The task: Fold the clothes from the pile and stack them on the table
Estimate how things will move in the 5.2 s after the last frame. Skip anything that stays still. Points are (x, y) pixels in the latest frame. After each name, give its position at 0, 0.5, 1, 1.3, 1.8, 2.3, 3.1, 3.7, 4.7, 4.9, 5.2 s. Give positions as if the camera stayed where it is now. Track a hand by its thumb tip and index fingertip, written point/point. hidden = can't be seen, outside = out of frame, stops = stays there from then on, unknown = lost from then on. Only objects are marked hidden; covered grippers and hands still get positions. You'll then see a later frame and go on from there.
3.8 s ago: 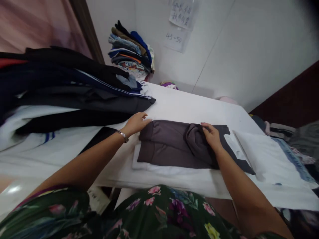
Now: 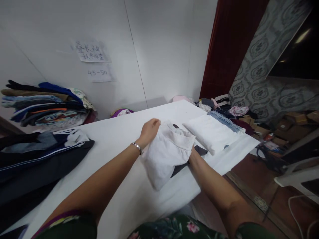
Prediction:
white and dark grey sweatshirt: (168, 153) (171, 154) (171, 157) (169, 153) (165, 155) (148, 163) (150, 164) (152, 161) (145, 166) (143, 168) (143, 168)
left hand: (163, 123)/(164, 124) (186, 145)/(181, 135) (163, 126)/(162, 126) (153, 136)/(148, 137) (145, 137)/(135, 132) (121, 139)/(124, 141) (129, 140)/(129, 145) (118, 145)/(121, 148) (122, 210)/(130, 206) (121, 211)/(128, 206) (120, 212)/(126, 207)

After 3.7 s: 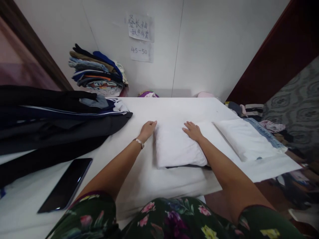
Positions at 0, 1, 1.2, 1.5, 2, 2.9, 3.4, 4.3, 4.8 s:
left hand: (156, 121)/(156, 125) (157, 173)/(162, 172) (156, 174)/(161, 172) (155, 174)/(159, 172) (169, 150)/(165, 149) (167, 166)/(169, 150) (152, 164)/(166, 149) (173, 140)/(170, 129) (172, 137)/(170, 131)
right hand: (183, 129)/(183, 124) (156, 126)/(154, 125) (154, 124)/(153, 121) (166, 125)/(166, 118) (174, 131)/(173, 126) (208, 169)/(207, 154) (208, 162)/(201, 153) (185, 138)/(184, 128) (183, 130)/(184, 126)

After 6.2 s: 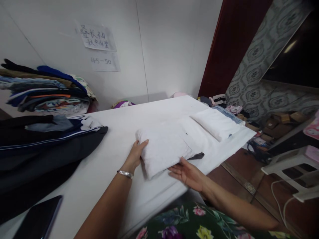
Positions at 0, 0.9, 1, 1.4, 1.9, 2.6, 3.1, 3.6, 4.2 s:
white and dark grey sweatshirt: (164, 147) (163, 147) (164, 147) (164, 144) (169, 117) (194, 96) (192, 104) stops
right hand: (181, 157)/(174, 161) (183, 147)/(176, 147) (184, 147)/(176, 146) (175, 146)/(174, 143) (181, 122)/(180, 121) (200, 96)/(199, 95) (198, 104)/(199, 106) (196, 112)/(196, 111) (168, 150)/(163, 147)

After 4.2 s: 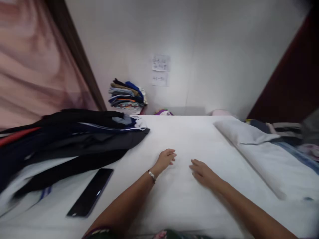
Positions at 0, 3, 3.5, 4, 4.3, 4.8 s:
black jacket with white stripes: (75, 118) (198, 172) (175, 158) (164, 177) (163, 177) (170, 171)
left hand: (172, 155)/(173, 154) (156, 155)/(152, 147) (139, 150)/(138, 146) (134, 174)/(133, 171) (165, 146)/(163, 142) (156, 137)/(155, 139)

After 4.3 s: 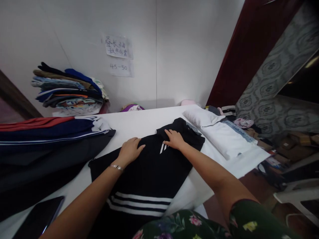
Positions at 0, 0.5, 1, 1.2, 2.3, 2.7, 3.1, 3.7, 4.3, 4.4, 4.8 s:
black jacket with white stripes: (145, 176) (150, 170) (150, 173) (150, 174) (149, 170) (152, 171) (151, 170) (139, 156) (142, 153) (143, 154) (159, 170)
left hand: (143, 145)/(141, 141) (131, 137)/(131, 139) (114, 152)/(113, 153) (138, 140)/(136, 130) (121, 120)/(122, 117) (141, 137)/(136, 134) (133, 130)/(131, 128) (121, 130)/(120, 127) (101, 165)/(96, 168) (103, 168)/(99, 174) (122, 191)/(114, 196)
right hand: (165, 141)/(165, 131) (212, 140)/(209, 137) (225, 151)/(228, 144) (214, 150)/(212, 139) (214, 138)/(211, 131) (194, 143)/(193, 139) (197, 135)/(196, 135) (168, 136)/(163, 134) (167, 172)/(159, 170) (174, 168)/(166, 167) (201, 176)/(191, 175)

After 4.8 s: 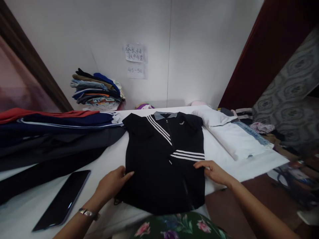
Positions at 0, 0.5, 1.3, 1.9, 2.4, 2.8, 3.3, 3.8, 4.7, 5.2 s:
black jacket with white stripes: (164, 159) (162, 160) (171, 163) (169, 161) (168, 160) (166, 157) (163, 159) (163, 159) (182, 158) (184, 161)
left hand: (133, 172)/(126, 176) (135, 156)/(133, 154) (128, 168)/(125, 168) (118, 162)/(116, 161) (138, 134)/(140, 134) (119, 104)/(122, 110) (151, 143)/(153, 137) (121, 168)/(119, 164) (171, 171)/(171, 165) (177, 185)/(178, 175)
right hand: (205, 170)/(195, 167) (173, 164)/(171, 156) (236, 161)/(239, 155) (221, 155)/(218, 151) (187, 148)/(187, 142) (180, 141)/(180, 136) (154, 125)/(156, 124) (155, 75)/(154, 76) (190, 72)/(191, 70) (198, 81)/(198, 79)

